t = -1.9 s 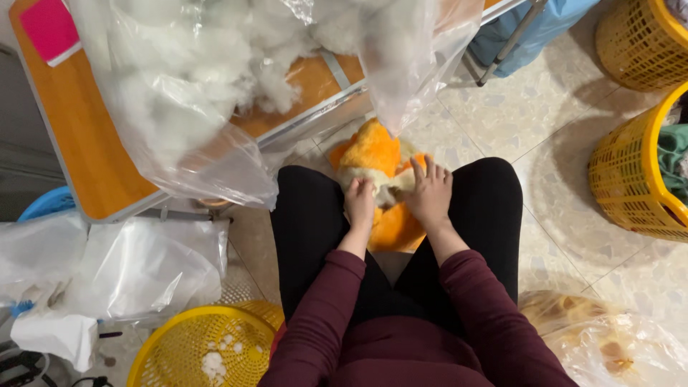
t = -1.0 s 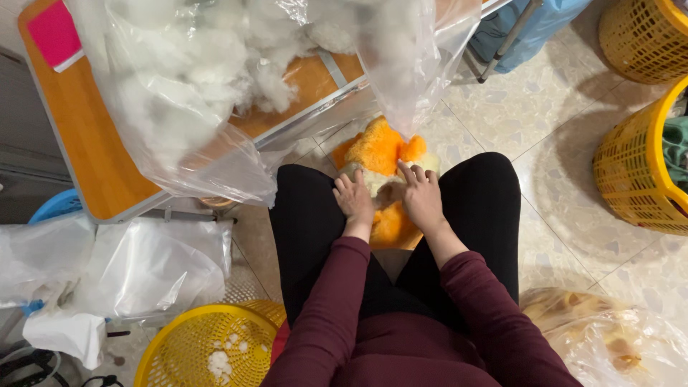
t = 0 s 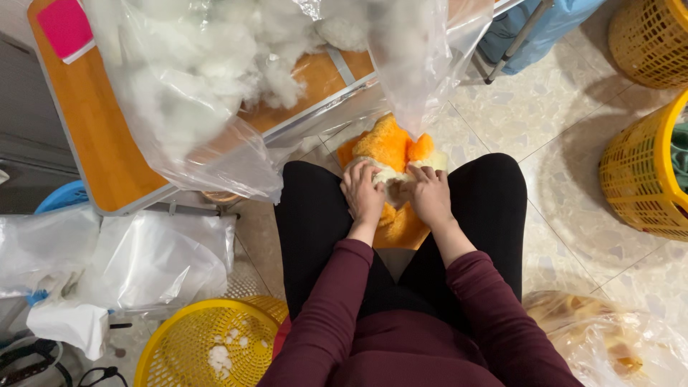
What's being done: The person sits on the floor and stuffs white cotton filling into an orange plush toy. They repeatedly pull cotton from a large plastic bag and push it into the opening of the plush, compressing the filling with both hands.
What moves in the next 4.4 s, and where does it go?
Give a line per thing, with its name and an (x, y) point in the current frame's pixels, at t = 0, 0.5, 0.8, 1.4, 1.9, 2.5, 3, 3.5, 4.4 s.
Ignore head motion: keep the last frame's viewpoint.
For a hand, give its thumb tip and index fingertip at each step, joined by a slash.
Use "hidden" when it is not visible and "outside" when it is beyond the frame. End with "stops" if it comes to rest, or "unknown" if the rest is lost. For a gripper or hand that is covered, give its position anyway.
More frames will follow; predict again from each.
tuft of white cotton filling: (283, 85) (283, 85) (283, 85) (283, 85) (302, 94) (398, 195) hidden hidden hidden
left hand: (381, 184)/(377, 173) (379, 186)/(376, 168) (381, 187)/(375, 168) (369, 140)/(348, 125) (340, 119)/(313, 104) (391, 204)/(397, 196) (404, 210)/(404, 194) (392, 206)/(374, 166) (395, 219)/(376, 183)
right hand: (411, 194)/(406, 189) (411, 187)/(413, 168) (407, 189)/(417, 173) (406, 189)/(409, 166) (403, 190)/(404, 167) (410, 193)/(412, 157) (406, 197)/(409, 164) (396, 213)/(394, 172) (392, 220)/(393, 188)

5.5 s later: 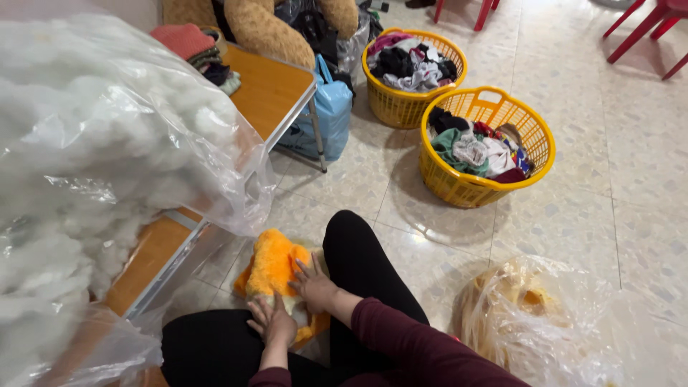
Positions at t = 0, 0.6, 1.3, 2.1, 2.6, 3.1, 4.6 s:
left hand: (286, 321)/(274, 290) (285, 324)/(276, 292) (286, 323)/(279, 290) (297, 318)/(283, 286) (294, 321)/(282, 287) (294, 318)/(278, 287) (272, 299)/(260, 282)
right hand: (307, 309)/(289, 281) (307, 305)/(284, 276) (303, 304)/(285, 263) (306, 301)/(283, 263) (308, 298)/(291, 254) (307, 292)/(292, 250) (296, 287)/(292, 242)

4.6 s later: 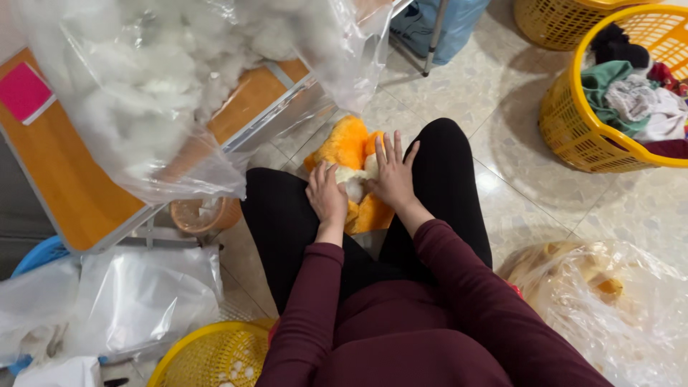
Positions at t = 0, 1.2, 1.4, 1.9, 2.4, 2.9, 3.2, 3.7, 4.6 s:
orange and cream plush toy: (349, 170) (349, 173) (354, 178) stops
left hand: (341, 185)/(335, 166) (348, 197)/(328, 168) (336, 179)/(328, 159) (336, 182)/(334, 156) (365, 199)/(347, 155) (352, 196)/(336, 156) (362, 205)/(354, 165) (361, 194)/(350, 161) (335, 181)/(330, 163)
right hand: (367, 184)/(380, 138) (361, 196)/(346, 160) (364, 196)/(354, 163) (370, 195)/(366, 151) (368, 191)/(366, 149) (369, 197)/(356, 160) (370, 196)/(362, 152) (371, 198)/(360, 156) (370, 198)/(350, 167)

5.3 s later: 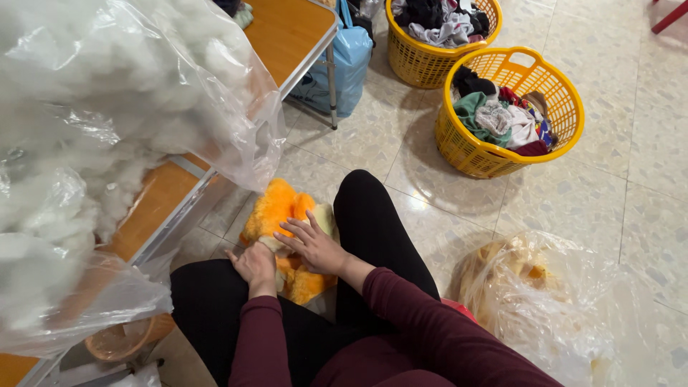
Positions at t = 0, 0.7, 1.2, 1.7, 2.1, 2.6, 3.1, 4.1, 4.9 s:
left hand: (261, 249)/(265, 257) (293, 268)/(262, 236) (282, 260)/(250, 230) (284, 265)/(258, 242) (278, 251)/(267, 251) (270, 240)/(262, 247) (272, 244)/(262, 248) (282, 246)/(282, 238) (284, 252)/(280, 238)
right hand: (305, 259)/(275, 234) (302, 251)/(281, 221) (307, 257)/(276, 230) (297, 252)/(284, 217) (300, 238)/(292, 204) (299, 248)/(299, 201) (306, 233)/(296, 198) (304, 258)/(282, 216) (307, 257)/(280, 221)

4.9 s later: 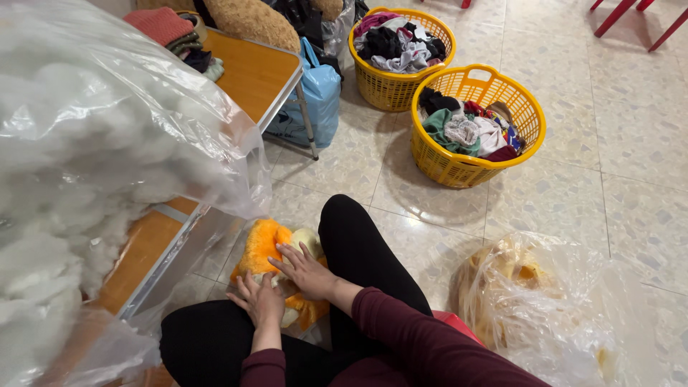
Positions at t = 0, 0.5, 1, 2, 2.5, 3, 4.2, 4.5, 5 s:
left hand: (277, 288)/(272, 274) (278, 289)/(272, 274) (276, 291)/(272, 273) (276, 290)/(267, 288) (275, 289)/(268, 289) (275, 290)/(269, 289) (273, 286)/(267, 286) (271, 284)/(265, 288) (290, 292)/(276, 269)
right hand: (300, 290)/(268, 258) (297, 294)/(269, 257) (297, 290)/(271, 253) (294, 283)/(271, 254) (294, 284)/(271, 255) (294, 282)/(272, 253) (297, 281)/(280, 244) (295, 280)/(280, 245) (294, 295)/(273, 254)

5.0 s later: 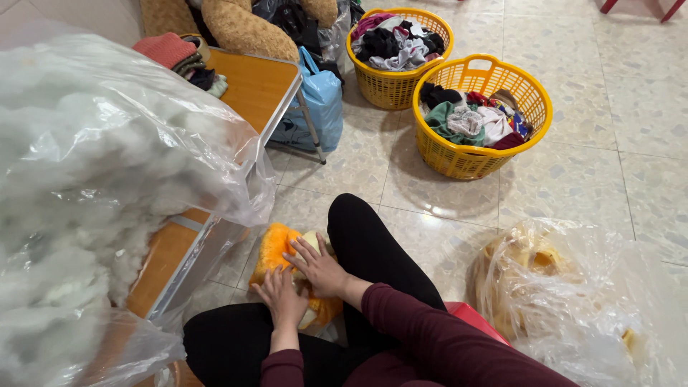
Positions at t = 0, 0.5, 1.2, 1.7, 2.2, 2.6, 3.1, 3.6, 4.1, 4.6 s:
orange and cream plush toy: (295, 273) (296, 273) (282, 269) (284, 276) (284, 275) (283, 273) (286, 278) (287, 276) (287, 276) (275, 277)
left hand: (304, 289)/(288, 268) (292, 283)/(287, 281) (262, 275)/(255, 276) (286, 291)/(272, 272) (281, 282)/(272, 275) (269, 276)/(264, 273) (282, 286)/(273, 279) (285, 292)/(272, 275) (290, 290)/(272, 275) (280, 287)/(263, 275)
right hand: (308, 292)/(284, 254) (306, 289)/(284, 254) (304, 282)/(289, 238) (297, 270)/(278, 248) (296, 272)/(278, 251) (309, 281)/(289, 247) (307, 266)/(282, 242) (305, 278)/(276, 254) (304, 283)/(274, 254) (301, 277)/(274, 246)

